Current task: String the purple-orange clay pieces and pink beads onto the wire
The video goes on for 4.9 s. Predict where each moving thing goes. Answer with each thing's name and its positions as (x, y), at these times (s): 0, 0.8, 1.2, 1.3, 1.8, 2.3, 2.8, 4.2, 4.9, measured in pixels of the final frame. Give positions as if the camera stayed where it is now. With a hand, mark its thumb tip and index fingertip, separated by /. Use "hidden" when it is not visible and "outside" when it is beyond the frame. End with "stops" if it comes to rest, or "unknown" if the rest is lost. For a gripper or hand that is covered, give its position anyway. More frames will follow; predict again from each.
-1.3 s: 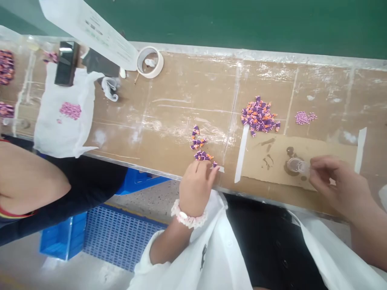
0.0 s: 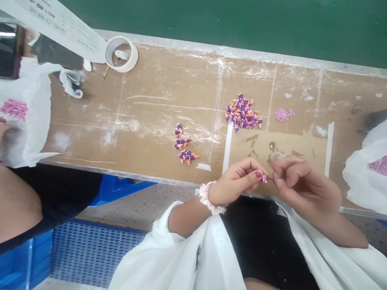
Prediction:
left hand: (264, 173)/(261, 179) (265, 179)/(256, 181) (263, 177)/(256, 180) (265, 178)/(259, 180) (254, 135)/(253, 120) (263, 157)/(265, 153) (266, 163)/(270, 160) (282, 173)/(276, 181) (278, 175)/(274, 180)
right hand: (278, 182)/(291, 191) (272, 186)/(276, 194) (271, 184)/(274, 193) (272, 186)/(278, 194) (296, 129)/(293, 127) (287, 123)/(286, 126) (291, 125)/(288, 127) (287, 176)/(289, 175) (281, 176)/(278, 171)

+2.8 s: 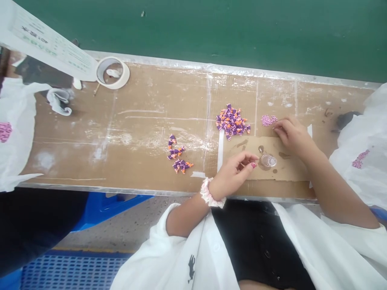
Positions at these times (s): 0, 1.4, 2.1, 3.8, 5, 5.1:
purple-orange clay piece: hidden hidden hidden hidden (224, 165) (238, 169)
tiny pink bead: hidden (271, 171) hidden hidden (255, 175) (250, 178)
left hand: (256, 165)/(259, 162) (269, 173)/(265, 181) (267, 175)/(264, 180) (181, 176)/(179, 171) (225, 163)/(220, 168) (242, 167)/(236, 174)
right hand: (276, 129)/(274, 131) (274, 175)/(274, 174) (270, 176)/(266, 172) (283, 167)/(283, 161) (258, 178)/(259, 172) (253, 180)/(252, 178)

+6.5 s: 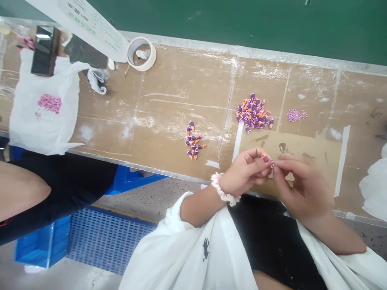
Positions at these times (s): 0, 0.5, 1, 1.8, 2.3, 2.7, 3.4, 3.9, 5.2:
tiny pink bead: hidden hidden hidden hidden hidden hidden (299, 168) (300, 180) (299, 171)
left hand: (275, 158)/(264, 164) (256, 125)/(249, 127) (256, 141)/(254, 139) (275, 158)/(276, 158) (274, 158)/(275, 159) (274, 158)/(276, 159) (302, 168)/(296, 172) (306, 183)/(292, 180) (298, 173)/(297, 176)
right hand: (276, 168)/(276, 166) (316, 131)/(315, 131) (308, 120)/(302, 121) (314, 125)/(311, 127) (306, 125)/(303, 128) (310, 125)/(306, 128) (300, 171)/(302, 173) (301, 180)/(302, 183) (303, 175)/(312, 177)

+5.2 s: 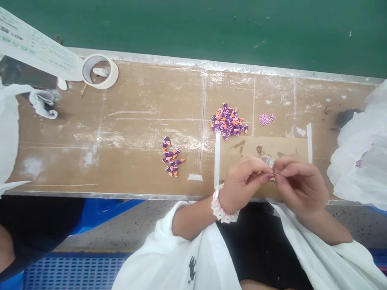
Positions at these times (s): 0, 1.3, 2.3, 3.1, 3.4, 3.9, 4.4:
purple-orange clay piece: hidden hidden (175, 152) (255, 177) (254, 175) (253, 175) (252, 177)
tiny pink bead: (273, 174) hidden hidden (261, 183) hidden hidden hidden
left hand: (273, 176)/(273, 179) (165, 153)/(165, 149) (181, 153)/(182, 159) (261, 171)/(253, 179) (263, 174)/(255, 179) (271, 182)/(255, 179) (271, 185)/(256, 181)
right hand: (277, 177)/(283, 179) (281, 164)/(282, 160) (268, 168)/(273, 167) (264, 185)/(270, 195) (263, 183)/(268, 196) (264, 185)/(267, 200) (265, 186)/(267, 202)

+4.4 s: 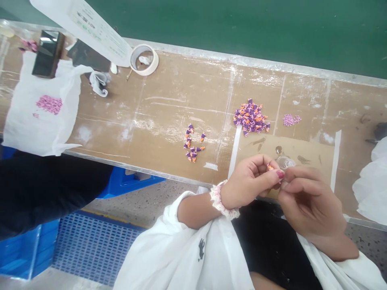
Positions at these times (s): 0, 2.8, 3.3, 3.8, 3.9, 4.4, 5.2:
left hand: (295, 181)/(276, 176) (284, 163)/(275, 167) (257, 136)/(252, 123) (254, 140)/(253, 133) (254, 141)/(252, 134) (254, 141)/(253, 135) (256, 144)/(255, 138)
right hand: (284, 183)/(289, 195) (314, 169)/(325, 172) (300, 126)/(294, 126) (301, 128)/(292, 128) (299, 129)/(291, 128) (297, 127)/(289, 126) (299, 127)/(296, 130)

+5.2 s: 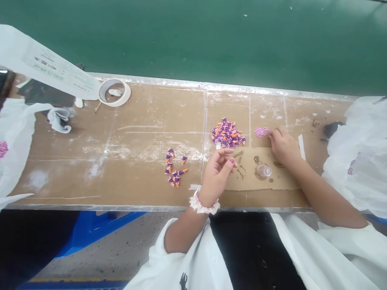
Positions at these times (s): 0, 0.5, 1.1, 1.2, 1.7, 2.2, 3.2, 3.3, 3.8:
left hand: (234, 159)/(234, 153) (277, 180)/(273, 183) (271, 181)/(270, 185) (270, 182)/(270, 186) (275, 183)/(266, 185) (271, 179)/(266, 183) (266, 181)/(266, 187) (267, 181)/(267, 186) (195, 163)/(190, 160)
right hand: (271, 136)/(269, 139) (277, 180)/(275, 181) (274, 184)/(279, 184) (273, 183)/(278, 185) (275, 184)/(276, 188) (272, 180)/(272, 183) (271, 182)/(278, 184) (271, 182)/(276, 184) (278, 172)/(280, 170)

